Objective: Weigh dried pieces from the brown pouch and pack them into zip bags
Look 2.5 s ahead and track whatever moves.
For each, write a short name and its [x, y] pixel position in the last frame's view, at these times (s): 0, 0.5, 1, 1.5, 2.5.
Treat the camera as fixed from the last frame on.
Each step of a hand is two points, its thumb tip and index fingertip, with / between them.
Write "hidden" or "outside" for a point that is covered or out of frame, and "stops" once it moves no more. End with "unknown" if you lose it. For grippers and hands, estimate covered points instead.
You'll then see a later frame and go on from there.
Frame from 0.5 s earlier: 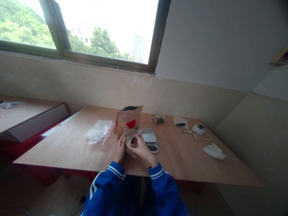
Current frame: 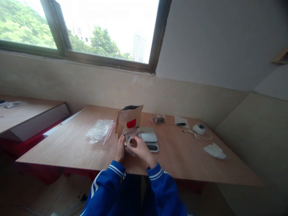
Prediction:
light tan dried pieces: hidden [133, 139] [140, 110] [133, 108] hidden
right hand: [129, 146]/[128, 141] [133, 143]/[135, 137] [140, 115]/[144, 110] [131, 111]/[129, 107] [141, 126]/[134, 127]

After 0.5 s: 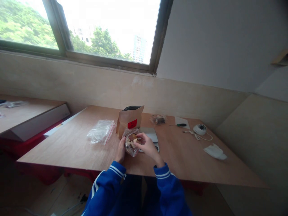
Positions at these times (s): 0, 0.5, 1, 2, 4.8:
light tan dried pieces: [134, 139] [141, 110] [134, 108] hidden hidden
right hand: [134, 143]/[136, 137] [141, 115]/[145, 110] [132, 111]/[130, 107] [142, 126]/[135, 127] [142, 117]/[138, 117]

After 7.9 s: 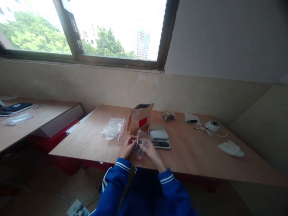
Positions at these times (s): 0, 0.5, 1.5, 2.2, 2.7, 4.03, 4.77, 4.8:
clear zip bag: [141, 144] [140, 143] [140, 144] [140, 144] [147, 145] [157, 155] [113, 124] [115, 125]
dark dried pieces: [139, 146] [151, 141] hidden hidden hidden hidden hidden hidden
left hand: [138, 140]/[138, 139] [135, 138]/[134, 137] [135, 138]/[135, 138] [135, 139]/[134, 139] [139, 139]/[139, 140] [149, 155]/[148, 156] [106, 126]/[105, 126] [107, 126]/[106, 127]
right hand: [139, 144]/[141, 140] [153, 141]/[153, 137] [145, 103]/[141, 100] [151, 137]/[153, 134] [151, 146]/[149, 143] [166, 144]/[165, 144] [173, 142]/[170, 143] [173, 140]/[170, 142]

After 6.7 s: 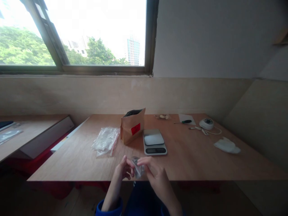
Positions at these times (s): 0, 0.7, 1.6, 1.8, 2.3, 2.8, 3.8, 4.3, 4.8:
clear zip bag: [138, 167] [134, 162] [136, 159] [136, 159] [155, 159] [147, 157] [142, 147] [140, 146] [139, 145]
thin brown dried piece: hidden hidden hidden hidden hidden hidden [146, 144] [150, 140] [135, 108]
large dark brown dried piece: hidden hidden hidden hidden [152, 160] [147, 157] [142, 149] [140, 145] [139, 145]
left hand: [128, 156]/[134, 170] [140, 162]/[140, 169] [143, 165]/[143, 172] [144, 165]/[145, 170] [134, 163]/[140, 173] [137, 153]/[143, 148] [136, 143]/[139, 142] stops
right hand: [145, 165]/[138, 167] [142, 169]/[140, 165] [147, 162]/[146, 167] [145, 163]/[145, 167] [170, 155]/[168, 157] [161, 156]/[166, 151] [143, 149]/[139, 142] [149, 142]/[147, 139] [135, 108]/[136, 106]

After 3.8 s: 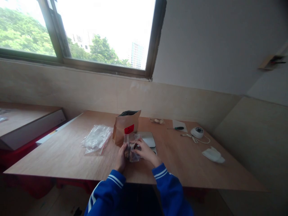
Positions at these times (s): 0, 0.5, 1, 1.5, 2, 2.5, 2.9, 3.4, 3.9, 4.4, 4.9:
thin brown dried piece: [136, 146] [140, 142] [130, 109] hidden hidden hidden hidden hidden hidden hidden hidden
large dark brown dried piece: [132, 150] [131, 146] [130, 146] [129, 145] [130, 145] [134, 149] [133, 149] [137, 145] [138, 146] [139, 146] [144, 118]
left hand: [127, 144]/[131, 143] [125, 143]/[130, 143] [125, 144]/[129, 143] [123, 144]/[127, 142] [126, 151]/[129, 142] [125, 149]/[125, 148] [124, 149]/[125, 145] [125, 147]/[125, 147] stops
right hand: [133, 150]/[130, 142] [139, 143]/[138, 140] [130, 109]/[132, 107] [136, 120]/[132, 119] [130, 147]/[128, 142] [128, 159]/[126, 145] [127, 157]/[126, 146] [134, 149]/[135, 144] [135, 145]/[135, 144] [141, 145]/[144, 142] [147, 118]/[150, 115]

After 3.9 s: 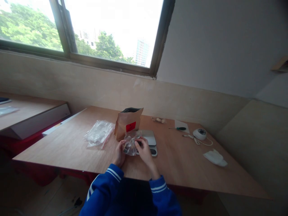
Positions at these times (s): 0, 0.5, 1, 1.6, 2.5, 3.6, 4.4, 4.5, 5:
large dark brown dried piece: [139, 143] [140, 143] [146, 116] [130, 107] hidden hidden hidden hidden hidden
small tan dried piece: hidden hidden hidden hidden hidden [130, 150] [142, 125] [140, 108] hidden
right hand: [135, 142]/[136, 141] [142, 142]/[144, 139] [149, 116]/[152, 113] [133, 110]/[135, 102] [141, 135]/[139, 133] [127, 152]/[126, 144] [143, 127]/[144, 122] [139, 111]/[141, 107] [144, 131]/[144, 128]

